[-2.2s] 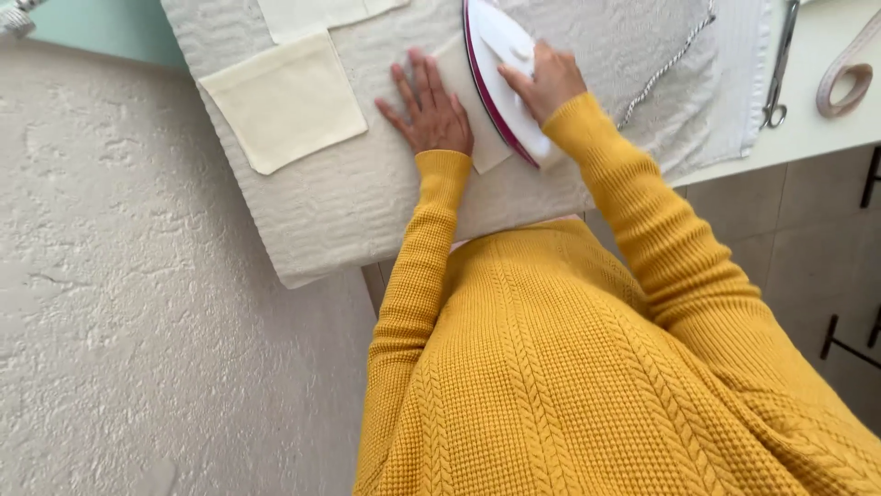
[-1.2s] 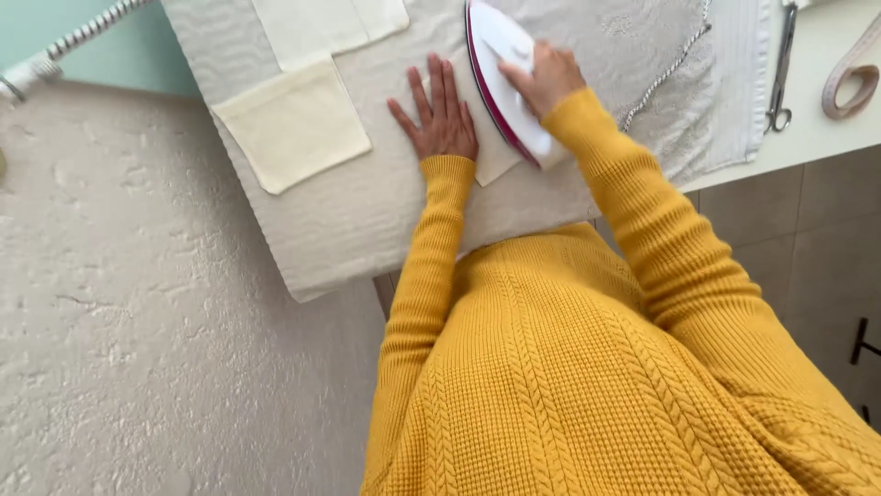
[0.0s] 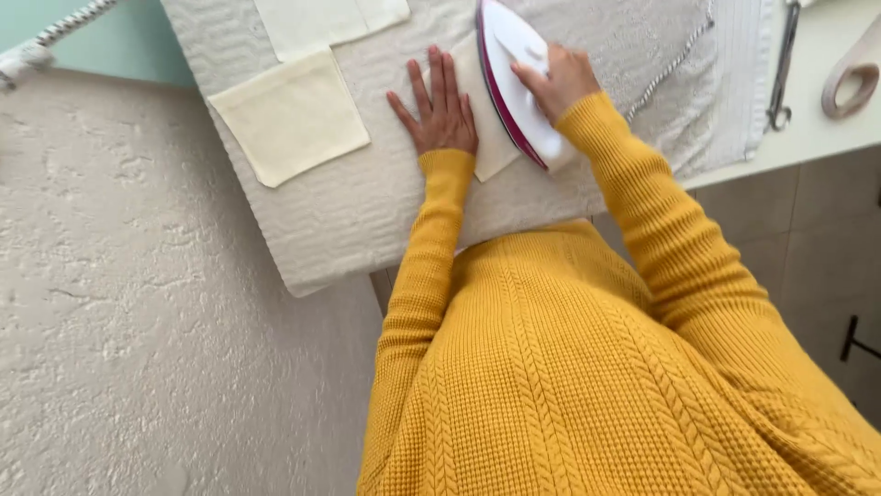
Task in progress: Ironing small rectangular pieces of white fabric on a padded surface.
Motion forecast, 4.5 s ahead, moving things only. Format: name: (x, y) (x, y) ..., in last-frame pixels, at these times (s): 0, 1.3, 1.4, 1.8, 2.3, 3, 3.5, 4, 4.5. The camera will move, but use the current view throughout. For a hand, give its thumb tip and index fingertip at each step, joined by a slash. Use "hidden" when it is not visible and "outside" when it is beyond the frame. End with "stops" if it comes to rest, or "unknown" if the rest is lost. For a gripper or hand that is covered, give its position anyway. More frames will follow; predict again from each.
white and magenta iron: (524, 83) (493, 115) (502, 128) (494, 115) (552, 114) (651, 56) (651, 56) (614, 78) (476, 110)
white rectangular fabric piece: (486, 117) (486, 117) (486, 117) (486, 117) (486, 117) (504, 102) (515, 73) stops
left hand: (465, 94)/(444, 57) (464, 146)/(437, 112) (465, 141)/(433, 107) (468, 140)/(436, 105) (448, 115)/(425, 81) (483, 58)/(479, 34) (454, 162)/(462, 160) (429, 160)/(418, 129) (433, 161)/(413, 129)
right hand: (514, 66)/(538, 62) (480, 99)/(510, 103) (495, 119)/(522, 107) (484, 105)/(511, 97) (548, 97)/(568, 98) (513, 108)/(521, 64) (563, 109)/(565, 104) (614, 77)/(623, 92) (465, 101)/(492, 113)

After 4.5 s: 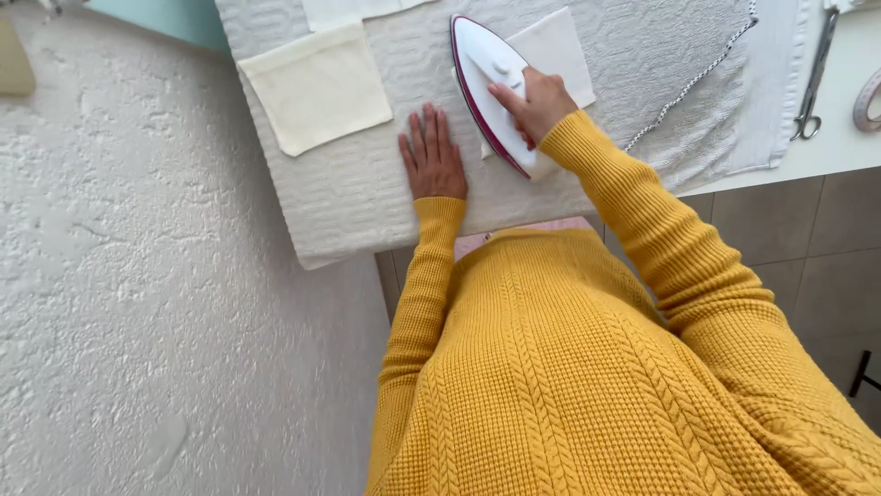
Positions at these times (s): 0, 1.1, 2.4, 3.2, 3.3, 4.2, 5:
white and magenta iron: (501, 96) (484, 92) (497, 68) (513, 59) (508, 69) (518, 75) (537, 67)
left hand: (455, 147)/(438, 113) (460, 148)/(440, 110) (437, 64)/(427, 26) (439, 66)/(428, 26) (439, 68)/(430, 29) (441, 63)/(432, 25) (493, 94)/(477, 47)
right hand: (491, 87)/(516, 101) (476, 77)/(497, 88) (490, 54)/(514, 56) (508, 35)/(529, 44) (505, 51)/(528, 56) (515, 60)/(540, 57) (535, 54)/(563, 54)

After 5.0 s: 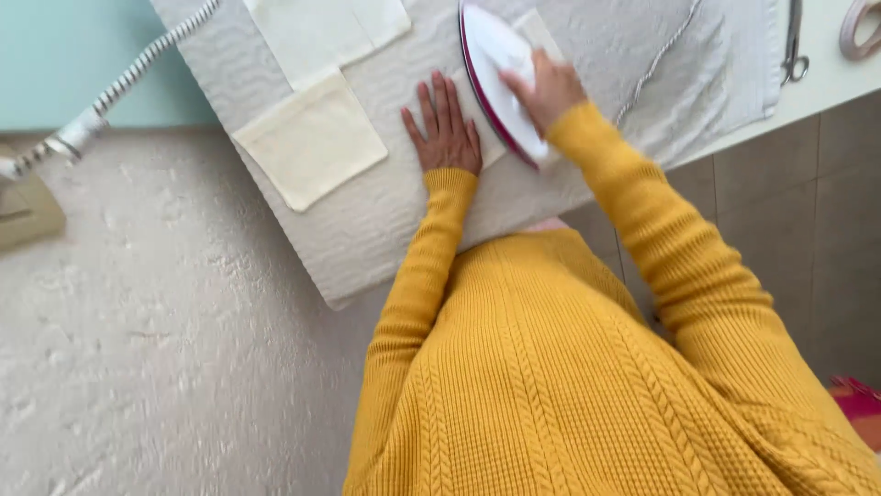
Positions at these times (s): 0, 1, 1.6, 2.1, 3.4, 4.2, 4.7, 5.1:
white and magenta iron: (508, 85) (531, 68) (541, 71) (559, 74) (644, 32) stops
white rectangular fabric piece: (489, 127) (489, 127) (489, 127) (489, 127) (431, 200) (287, 146) (296, 141) (296, 141)
left hand: (470, 120)/(444, 79) (473, 122)/(446, 82) (472, 117)/(447, 75) (476, 105)/(449, 68) (401, 198)/(399, 188) (236, 155)/(224, 152) (306, 117)/(262, 81) (306, 132)/(243, 110)
right hand: (504, 74)/(533, 66) (533, 47)/(560, 45) (547, 36)/(561, 44) (567, 40)/(587, 53) (405, 192)/(399, 167) (304, 100)/(311, 92) (355, 59)/(358, 42) outside

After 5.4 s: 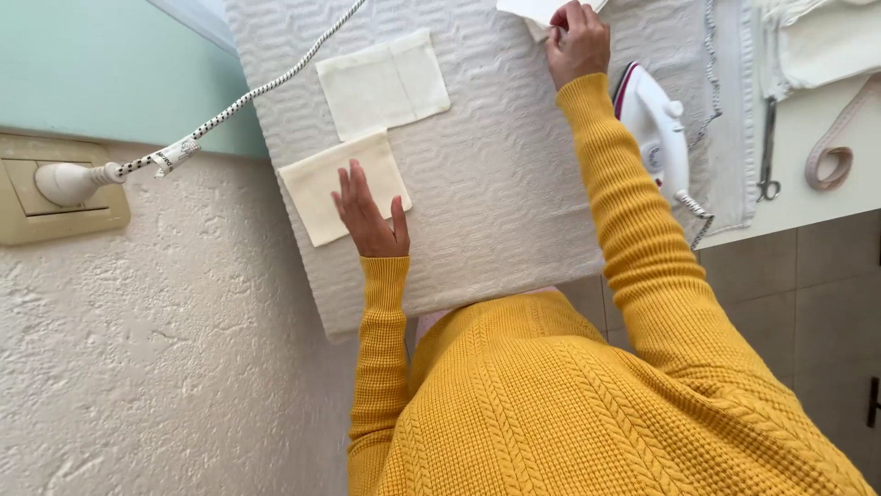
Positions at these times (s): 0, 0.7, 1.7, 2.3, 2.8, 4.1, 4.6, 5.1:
white rectangular fabric piece: (542, 11) (526, 255) (511, 208) (508, 209) (510, 214) (544, 255) (538, 187) (542, 187)
left hand: (397, 196)/(358, 170) (495, 240)/(491, 232) (512, 258)/(508, 253) (512, 262)/(508, 255) (506, 270)/(517, 256) (502, 238)/(496, 226) (510, 209)/(489, 206) (501, 209)/(493, 212)
right hand: (553, 29)/(558, 20) (555, 267)/(549, 249) (539, 246)/(544, 241) (540, 250)/(539, 244) (543, 262)/(534, 254) (561, 228)/(573, 214) (519, 213)/(525, 203) (518, 213)/(523, 200)

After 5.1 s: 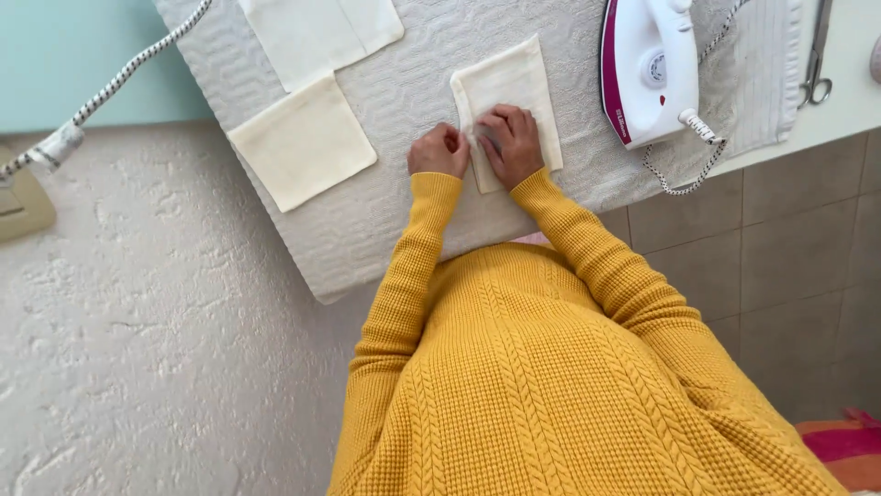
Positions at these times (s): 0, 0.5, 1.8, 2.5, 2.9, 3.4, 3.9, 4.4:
white and magenta iron: (650, 63) (650, 63) (650, 63) (650, 63) (650, 63) (650, 63) (650, 63) (543, 149)
white rectangular fabric piece: (505, 102) (509, 103) (539, 131) (553, 127) (546, 124) (537, 120) (519, 101) (519, 101)
left hand: (463, 133)/(455, 138) (470, 138)/(470, 136) (464, 133)/(471, 126) (480, 142)/(473, 131) (476, 140)/(468, 109) (483, 172)/(469, 111) (485, 182)/(469, 110) (490, 183)/(458, 88)
right hand: (481, 136)/(484, 119) (485, 136)/(494, 125) (546, 92)/(555, 91) (548, 93)/(555, 92) (547, 94)/(555, 90) (534, 129)/(560, 100) (647, 54)/(702, 14) (543, 157)/(565, 152)

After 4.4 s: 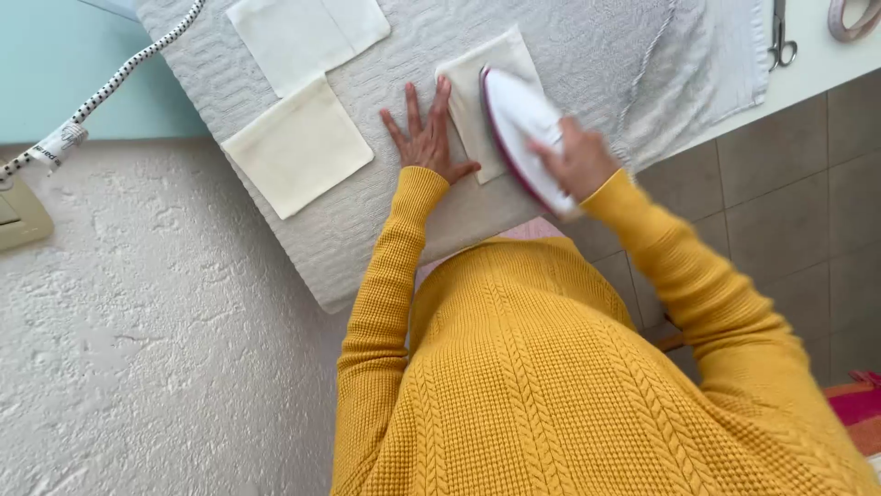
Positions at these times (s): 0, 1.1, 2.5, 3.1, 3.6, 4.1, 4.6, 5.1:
white and magenta iron: (531, 138) (484, 97) (490, 113) (507, 147) (505, 149) (490, 122) (504, 145) (496, 108)
left hand: (481, 176)/(443, 83) (445, 142)/(430, 105) (452, 142)/(436, 100) (455, 145)/(437, 102) (452, 139)/(433, 94) stops
right hand: (531, 146)/(553, 140) (471, 88)/(499, 87) (483, 103)/(513, 95) (501, 140)/(527, 130) (500, 146)/(526, 136) (484, 116)/(515, 112) (498, 143)/(526, 136) (487, 100)/(517, 94)

